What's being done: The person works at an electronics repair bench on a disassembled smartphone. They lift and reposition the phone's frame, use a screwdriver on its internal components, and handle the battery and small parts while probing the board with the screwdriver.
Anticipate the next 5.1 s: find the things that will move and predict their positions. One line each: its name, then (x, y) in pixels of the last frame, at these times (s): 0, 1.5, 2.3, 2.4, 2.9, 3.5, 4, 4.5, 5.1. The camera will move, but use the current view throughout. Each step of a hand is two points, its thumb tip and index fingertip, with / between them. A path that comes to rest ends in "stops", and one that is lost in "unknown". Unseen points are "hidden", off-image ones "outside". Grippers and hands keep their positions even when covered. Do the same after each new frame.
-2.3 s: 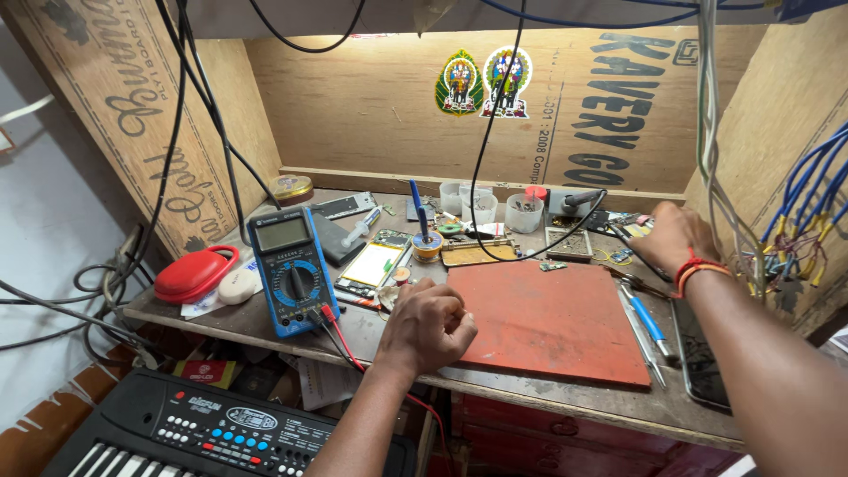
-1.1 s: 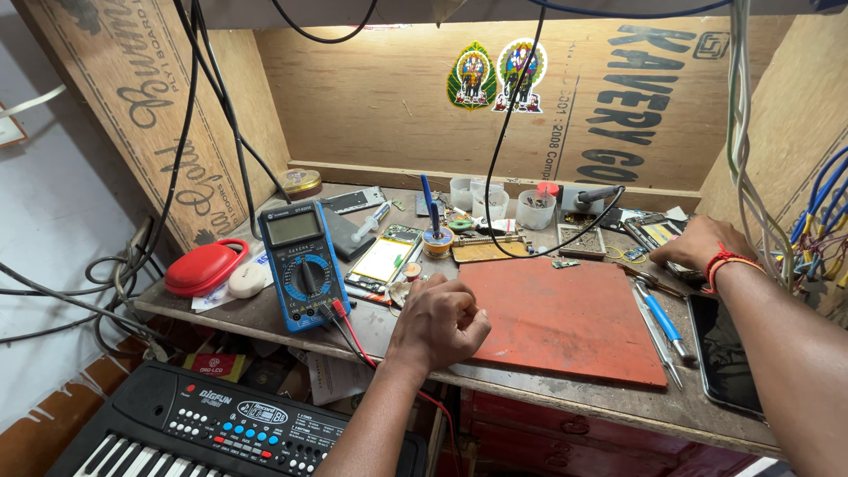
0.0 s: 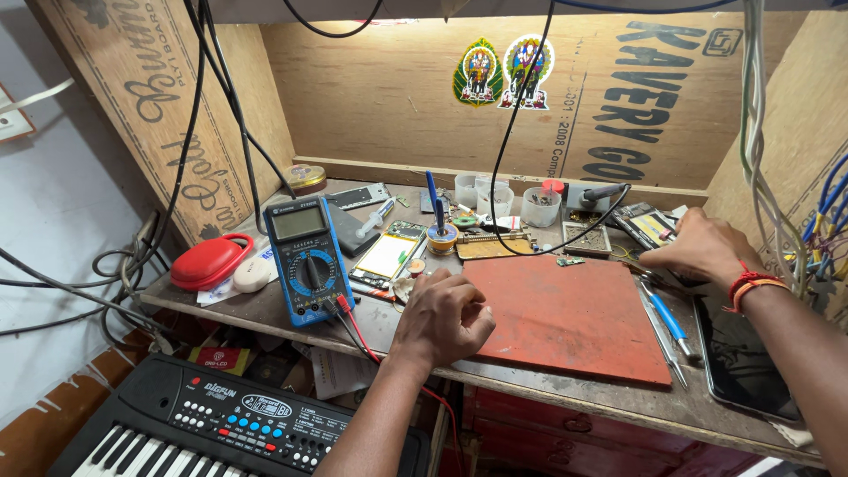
opened smartphone frame: (652, 231) (524, 306) (525, 312) (525, 312) (524, 307) (532, 303) (540, 301) stops
black phone screen panel: hidden (540, 332) (549, 337) (548, 337) (513, 324) stops
left hand: (485, 311)/(478, 310) (438, 292)/(450, 242) (445, 293)/(458, 247) (448, 294)/(459, 248) (459, 292)/(466, 272) (464, 297)/(466, 274) (482, 323)/(475, 289) (480, 299)/(447, 252) (493, 320)/(475, 276)
right hand: (639, 263)/(684, 230) (556, 323)/(543, 277) (550, 337)/(541, 280) (550, 338)/(541, 281) (549, 339)/(539, 278) (550, 340)/(554, 278) (557, 339)/(565, 279) (561, 334)/(563, 291) (561, 337)/(563, 292)

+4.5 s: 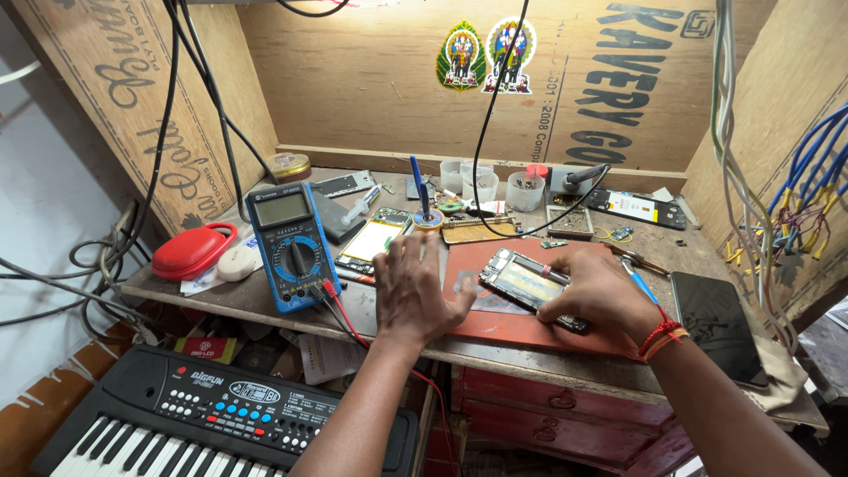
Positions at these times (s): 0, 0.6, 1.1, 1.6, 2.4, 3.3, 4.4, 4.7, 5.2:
opened smartphone frame: (533, 286) (529, 286) (509, 291) (504, 300) (508, 298) stops
precision screwdriver with pink cap: (556, 276) (554, 277) (534, 283) (523, 282) (595, 236) (544, 263) (574, 250) (583, 247) (587, 248)
left hand: (467, 284)/(434, 238) (480, 304)/(462, 261) (447, 289)/(449, 246) (454, 287)/(459, 264) (493, 331)/(479, 288) (496, 346)/(475, 261) (501, 350)/(501, 282) (503, 351)/(501, 289) (500, 344)/(491, 276)
right hand: (546, 316)/(548, 274) (546, 318)/(548, 275) (540, 323)/(520, 270) (539, 322)/(502, 273) (608, 211)/(616, 188) (538, 264)/(529, 250) (549, 254)/(538, 241) (586, 221)/(589, 204) (593, 215)/(611, 208)

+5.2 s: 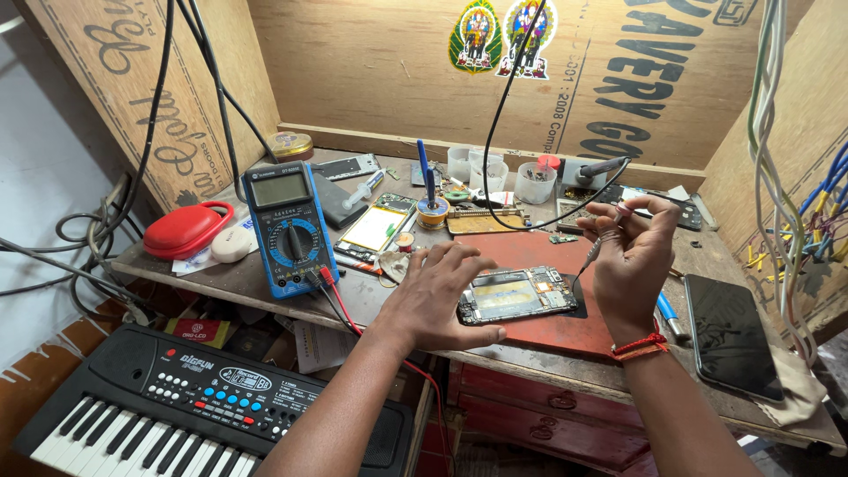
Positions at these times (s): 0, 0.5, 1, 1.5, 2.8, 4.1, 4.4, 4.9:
precision screwdriver with pink cap: (598, 245) (594, 243) (593, 242) (585, 239) (601, 246) (617, 248) stops
left hand: (501, 340)/(495, 269) (497, 339)/(491, 287) (494, 330)/(490, 289) (491, 325)/(488, 285) (458, 277)/(471, 246) (456, 270)/(467, 242) (437, 270)/(452, 233) (452, 274)/(453, 230)
right hand: (605, 211)/(625, 205) (605, 217)/(622, 206) (604, 211)/(620, 201) (579, 235)/(594, 201) (580, 232)/(579, 232) (647, 209)/(611, 208) stops

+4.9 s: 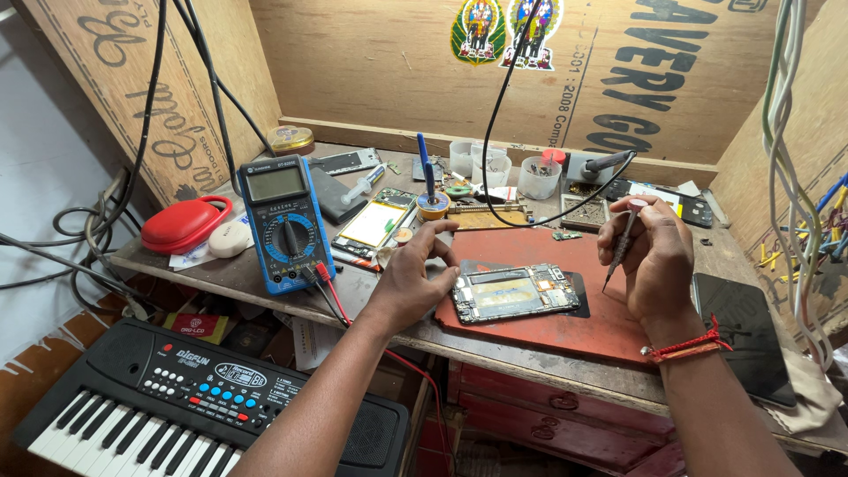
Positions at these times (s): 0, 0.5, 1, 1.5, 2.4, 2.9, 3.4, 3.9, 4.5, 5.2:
precision screwdriver with pink cap: (621, 246) (621, 246) (624, 247) (624, 247) (624, 247) (630, 247) (660, 242) (655, 242) stops
left hand: (453, 271)/(454, 226) (451, 277)/(454, 223) (451, 277)/(453, 225) (454, 277)/(464, 232) (454, 276)/(470, 240) (452, 266)/(464, 232) (453, 277)/(463, 232) (454, 274)/(473, 246) (448, 274)/(471, 239) (458, 278)/(466, 235)
right hand: (649, 208)/(619, 209) (649, 207)/(618, 208) (648, 207)/(619, 207) (649, 208)/(618, 207) (648, 208)/(618, 207) (657, 207)/(628, 206) (678, 213)/(650, 215) (672, 215)/(642, 215) stops

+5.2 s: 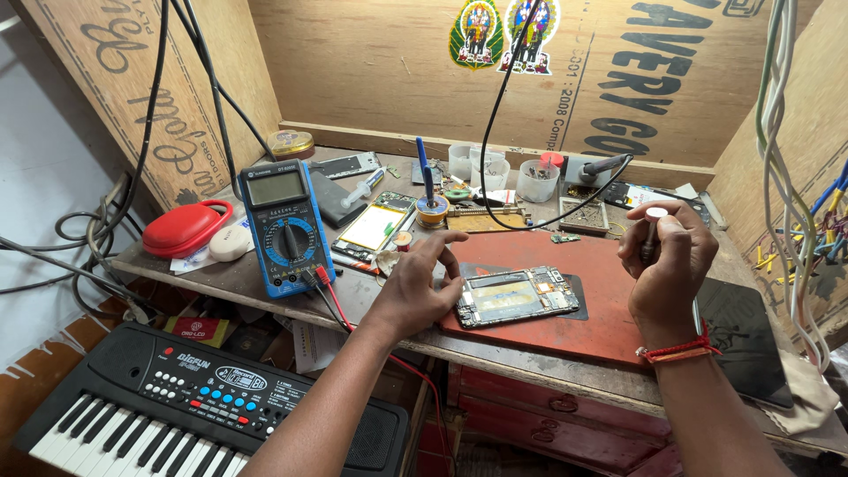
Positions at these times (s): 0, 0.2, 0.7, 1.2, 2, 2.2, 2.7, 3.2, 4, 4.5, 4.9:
precision screwdriver with pink cap: (649, 244) (649, 244) (650, 244) (650, 245) (638, 246) (579, 257) (463, 247) (463, 256) (625, 261) (631, 247) (618, 226)
left hand: (458, 281)/(465, 238) (453, 278)/(462, 235) (454, 275)/(457, 232) (457, 277)/(456, 233) (459, 265)/(462, 238) (453, 260)/(454, 233) (450, 252)/(446, 226) (446, 245)/(435, 212) (472, 302)/(469, 298) (475, 305)/(470, 302) (471, 273)/(455, 273)
right hand: (666, 218)/(635, 219) (666, 217)/(635, 219) (666, 217)/(635, 219) (666, 218)/(635, 219) (645, 221)/(617, 223) (550, 247)/(554, 241) (444, 261)/(457, 234) (455, 257)/(461, 239) (620, 280)/(617, 259) (604, 264)/(617, 250) (611, 192)/(601, 180)

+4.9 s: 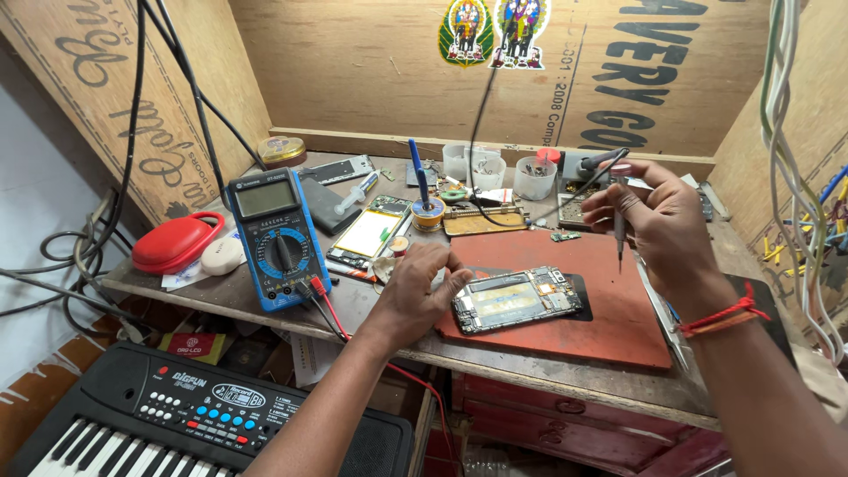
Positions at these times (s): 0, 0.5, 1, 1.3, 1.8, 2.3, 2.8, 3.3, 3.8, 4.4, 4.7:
precision screwdriver with pink cap: (619, 221) (607, 236) (590, 234) (603, 223) (583, 226) (578, 228) stops
left hand: (471, 276)/(455, 276) (491, 325)/(479, 258) (496, 331)/(493, 276) (489, 326)/(486, 275) (482, 323)/(480, 269) (486, 323)/(482, 292) stops
right hand: (611, 187)/(599, 175) (603, 203)/(615, 178) (591, 212)/(610, 189) (599, 214)/(631, 182) (582, 216)/(611, 184) (573, 224)/(599, 187) (572, 226)/(594, 192) (568, 233)/(592, 193) (571, 227)/(592, 190) (577, 225)/(599, 192) (577, 222)/(600, 189)

